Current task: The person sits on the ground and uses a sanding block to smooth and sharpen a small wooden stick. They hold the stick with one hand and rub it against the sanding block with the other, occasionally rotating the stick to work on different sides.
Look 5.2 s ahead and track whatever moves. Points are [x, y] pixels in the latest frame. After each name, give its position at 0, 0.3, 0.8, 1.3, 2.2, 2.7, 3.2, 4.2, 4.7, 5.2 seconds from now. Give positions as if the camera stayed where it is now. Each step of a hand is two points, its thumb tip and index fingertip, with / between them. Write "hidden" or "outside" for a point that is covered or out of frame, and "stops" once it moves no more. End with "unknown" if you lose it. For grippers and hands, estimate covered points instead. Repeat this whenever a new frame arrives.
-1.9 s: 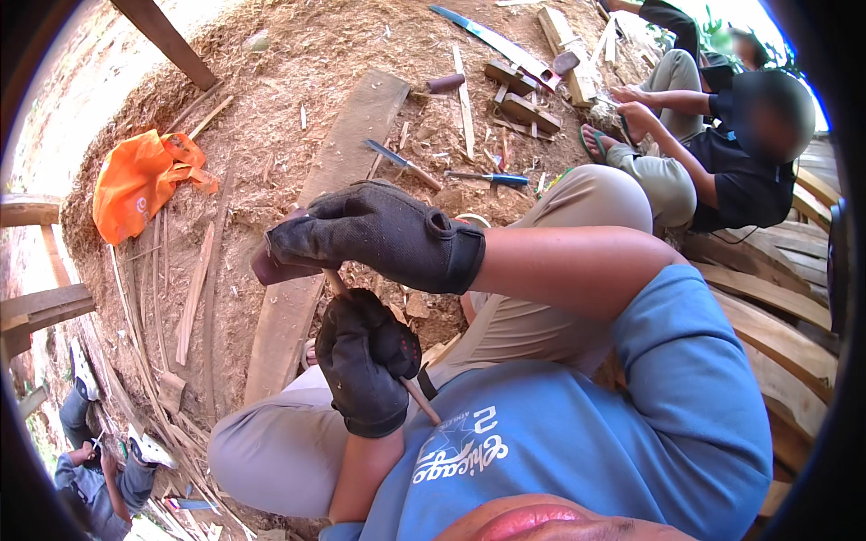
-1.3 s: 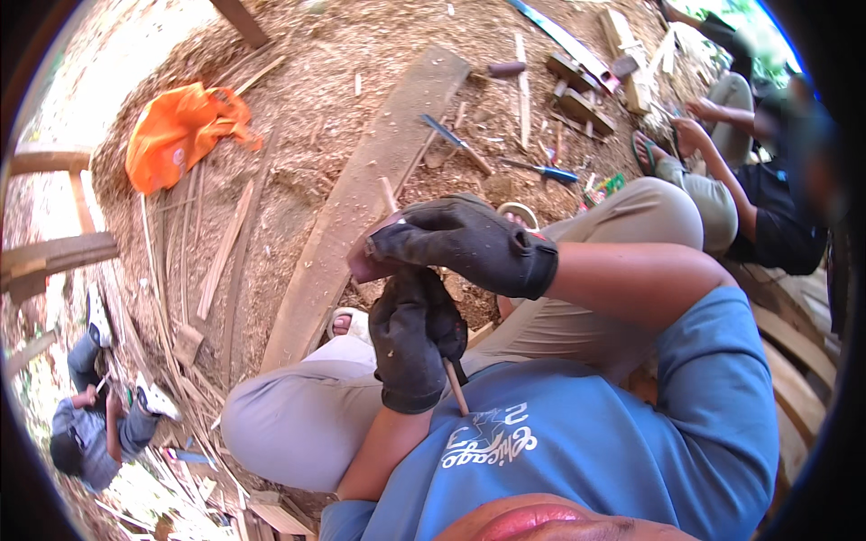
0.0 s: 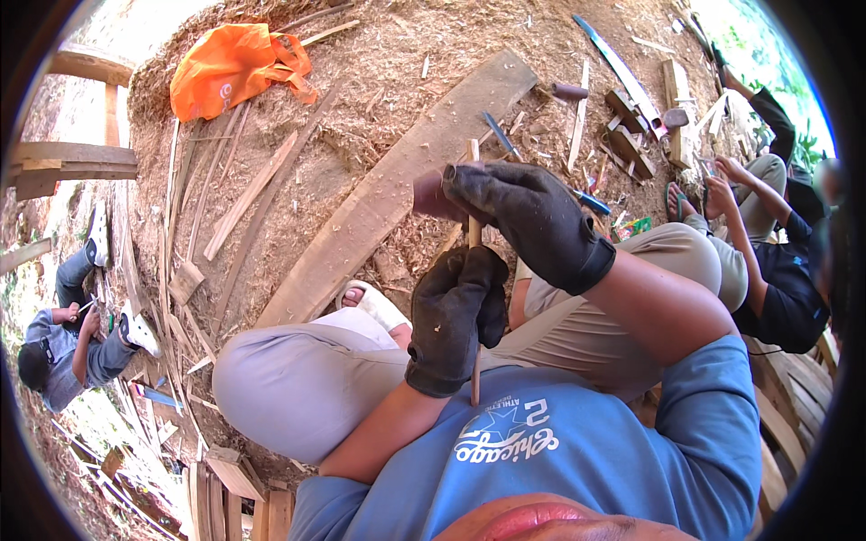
thin wooden stick: [475, 270] [480, 277] [474, 276] [470, 279] [468, 275] [469, 277] [471, 290] [471, 287] [471, 283] [463, 286]
folded maroon sandpaper: [441, 193] [450, 184] [437, 178] [434, 230] [426, 175] [434, 200] [441, 240] [433, 242] [433, 241] [428, 234]
left hand: [479, 251]/[497, 274] [487, 260]/[501, 282] [480, 255]/[495, 272] [462, 268]/[475, 276] [469, 255]/[486, 273] [469, 254]/[493, 279] [463, 261]/[486, 304] [473, 272]/[483, 318] [477, 273]/[494, 312] [471, 266]/[489, 302]
right hand: [467, 181]/[438, 190] [474, 172]/[437, 176] [464, 167]/[430, 177] [448, 221]/[421, 230] [449, 158]/[418, 178] [461, 182]/[434, 193] [457, 222]/[433, 239] [460, 237]/[444, 247] [455, 245]/[449, 256] [453, 203]/[433, 221]

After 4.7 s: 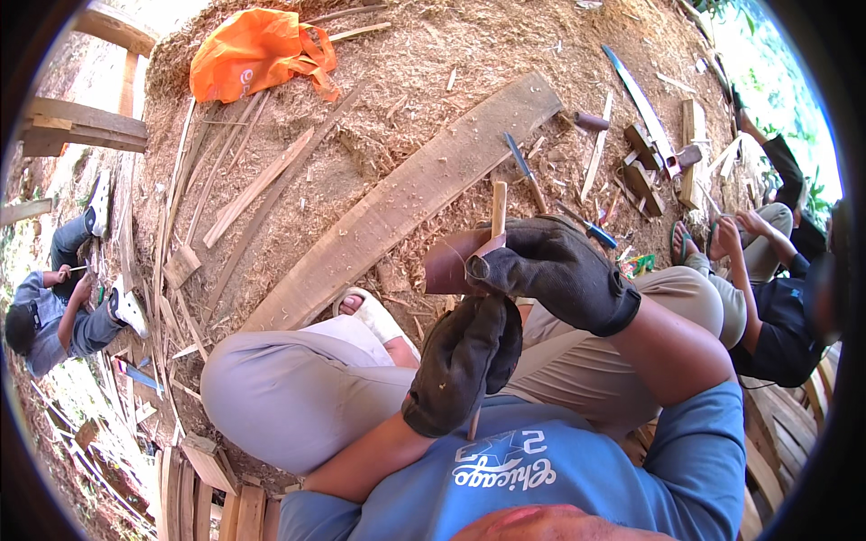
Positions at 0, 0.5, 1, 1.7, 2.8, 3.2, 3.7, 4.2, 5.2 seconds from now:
thin wooden stick: [487, 308] [477, 310] [487, 309] [493, 303] [490, 305] [491, 298] [471, 301] [472, 308] [461, 326]
folded maroon sandpaper: [456, 262] [450, 253] [475, 198] [482, 213] [517, 188] [503, 181] [448, 211] [482, 186] [449, 231]
left hand: [496, 299]/[506, 340] [489, 291]/[501, 328] [504, 291]/[505, 324] [505, 300]/[515, 319] [480, 305]/[509, 338] [488, 288]/[514, 295] [478, 287]/[494, 298] [481, 282]/[495, 251] [471, 276]/[482, 268]
right hand: [481, 270]/[469, 278] [481, 225]/[456, 241] [492, 209]/[467, 212] [517, 199]/[473, 196] [564, 225]/[524, 170] [547, 240]/[521, 174] [525, 229]/[484, 203] [538, 214]/[507, 170] [523, 278]/[478, 251]

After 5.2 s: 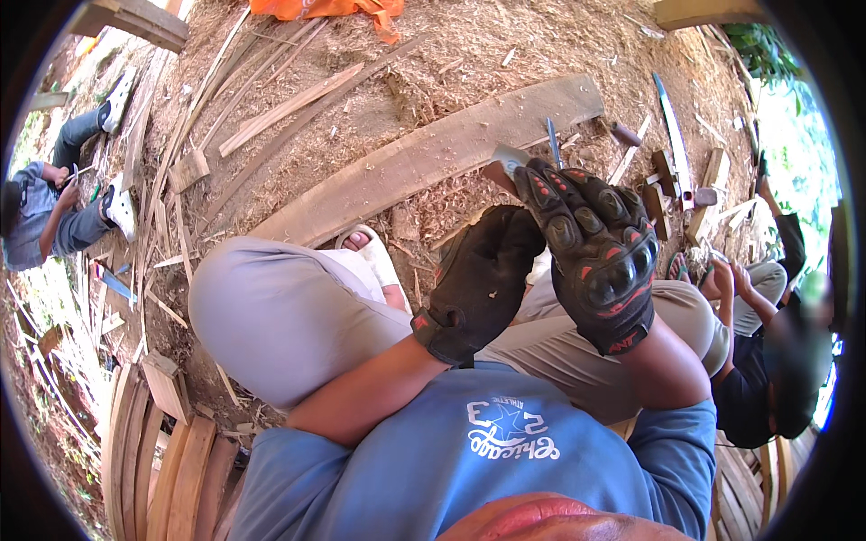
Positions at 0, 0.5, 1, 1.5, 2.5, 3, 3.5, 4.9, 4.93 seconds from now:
thin wooden stick: [490, 268] [488, 263] [468, 272] [498, 269] [499, 269] [489, 270] [483, 263] [495, 267] [495, 267]
folded maroon sandpaper: [510, 169] [489, 142] [488, 192] [518, 135] [520, 135] [505, 146] [568, 111] [501, 139] [500, 137]
left hand: [514, 220]/[521, 218] [499, 199]/[525, 219] [477, 193]/[498, 203] [521, 209]/[533, 224] [517, 203]/[529, 213] [502, 197]/[525, 214] [504, 197]/[522, 209] [501, 198]/[523, 217] [500, 198]/[522, 217]
right hand: [564, 231]/[535, 192] [556, 191]/[537, 143] [558, 242]/[526, 200] [561, 189]/[560, 143] [558, 193]/[557, 155] [557, 219]/[531, 171] [591, 170]/[592, 131] [548, 199]/[538, 158] [546, 202]/[533, 161]

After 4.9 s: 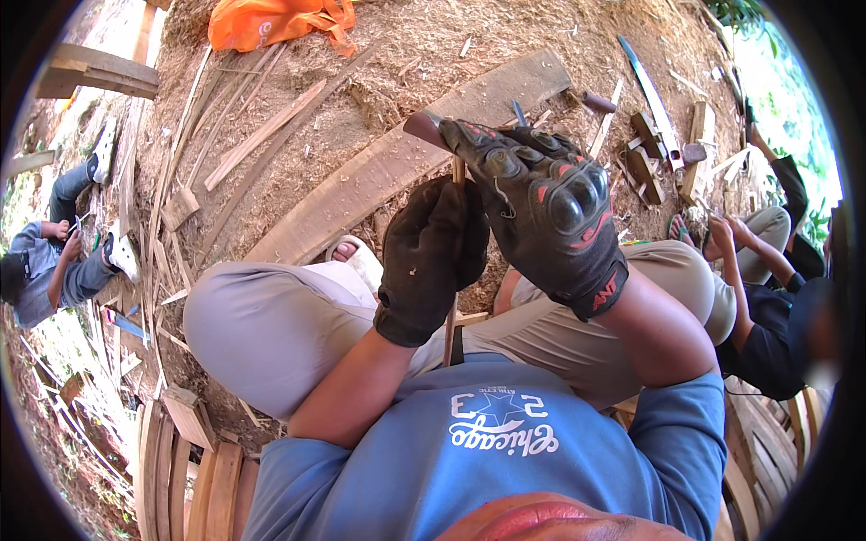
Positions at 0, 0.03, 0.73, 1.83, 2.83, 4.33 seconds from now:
folded maroon sandpaper: [432, 130] [431, 128] [503, 80] [474, 106] [488, 124] [463, 133]
left hand: [446, 188]/[475, 202] [446, 188]/[475, 202] [439, 190]/[466, 195] [459, 200]/[492, 213] [471, 218]/[495, 222] [424, 192]/[464, 223]
right hand: [494, 180]/[469, 140] [493, 183]/[466, 144] [538, 153]/[539, 125] [530, 153]/[519, 110] [554, 164]/[535, 127] [531, 168]/[493, 143]

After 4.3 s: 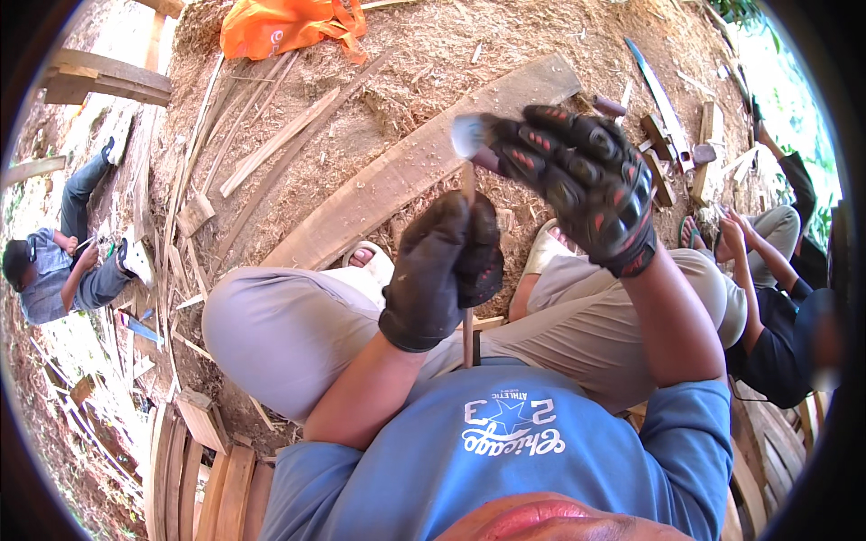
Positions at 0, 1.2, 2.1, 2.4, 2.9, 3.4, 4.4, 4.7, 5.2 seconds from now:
thin wooden stick: [468, 260] [409, 250] [410, 259] [420, 261] [439, 265] [436, 264] [440, 270] [456, 276] [425, 269]
folded maroon sandpaper: [479, 141] [494, 130] [463, 139] [468, 84] [397, 144] [461, 76] [464, 85] [392, 150] [493, 111]
left hand: [443, 199]/[482, 228] [361, 182]/[408, 187] [365, 186]/[412, 198] [386, 185]/[428, 188] [419, 187]/[449, 197] [408, 187]/[455, 196] [422, 194]/[458, 186] [436, 200]/[469, 214] [368, 178]/[417, 206]
right hand: [545, 174]/[509, 150] [543, 147]/[506, 125] [523, 158]/[482, 139] [533, 118]/[497, 86] [492, 175]/[431, 145] [527, 120]/[490, 81] [540, 128]/[502, 84] [494, 180]/[433, 143] [547, 129]/[509, 104]

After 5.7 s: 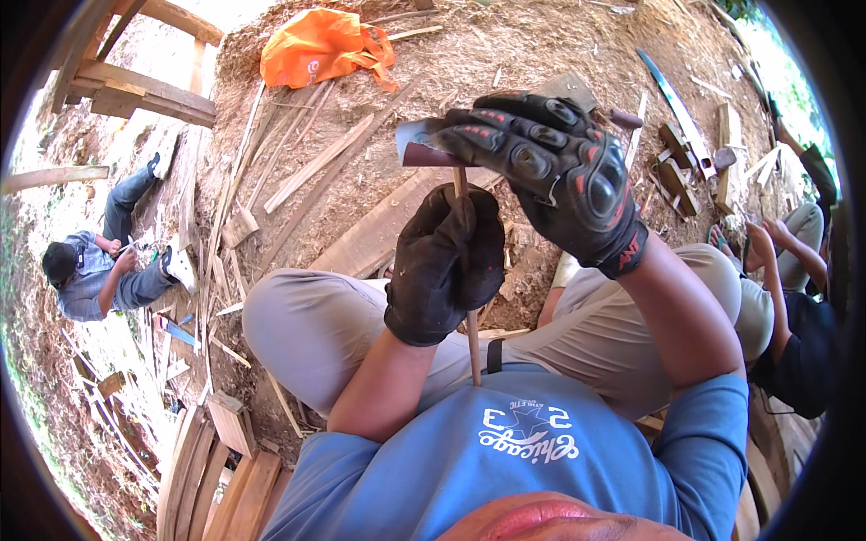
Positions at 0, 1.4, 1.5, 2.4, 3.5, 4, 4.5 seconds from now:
thin wooden stick: [468, 268] [407, 256] [412, 257] [413, 265] [439, 229] [401, 200] [419, 294]
folded maroon sandpaper: [429, 145] [462, 170] [466, 133] [498, 109] [477, 164] [475, 169] [424, 165]
left hand: [457, 202]/[487, 204] [351, 194]/[386, 244] [358, 193]/[392, 242] [359, 189]/[395, 225] [484, 211]/[492, 183] [407, 154]/[420, 157] [387, 252]/[407, 220]
right hand: [526, 165]/[460, 131] [516, 175]/[481, 162] [510, 149]/[485, 128] [539, 123]/[507, 102] [531, 186]/[507, 155] [533, 191]/[527, 161] [462, 182]/[434, 150]

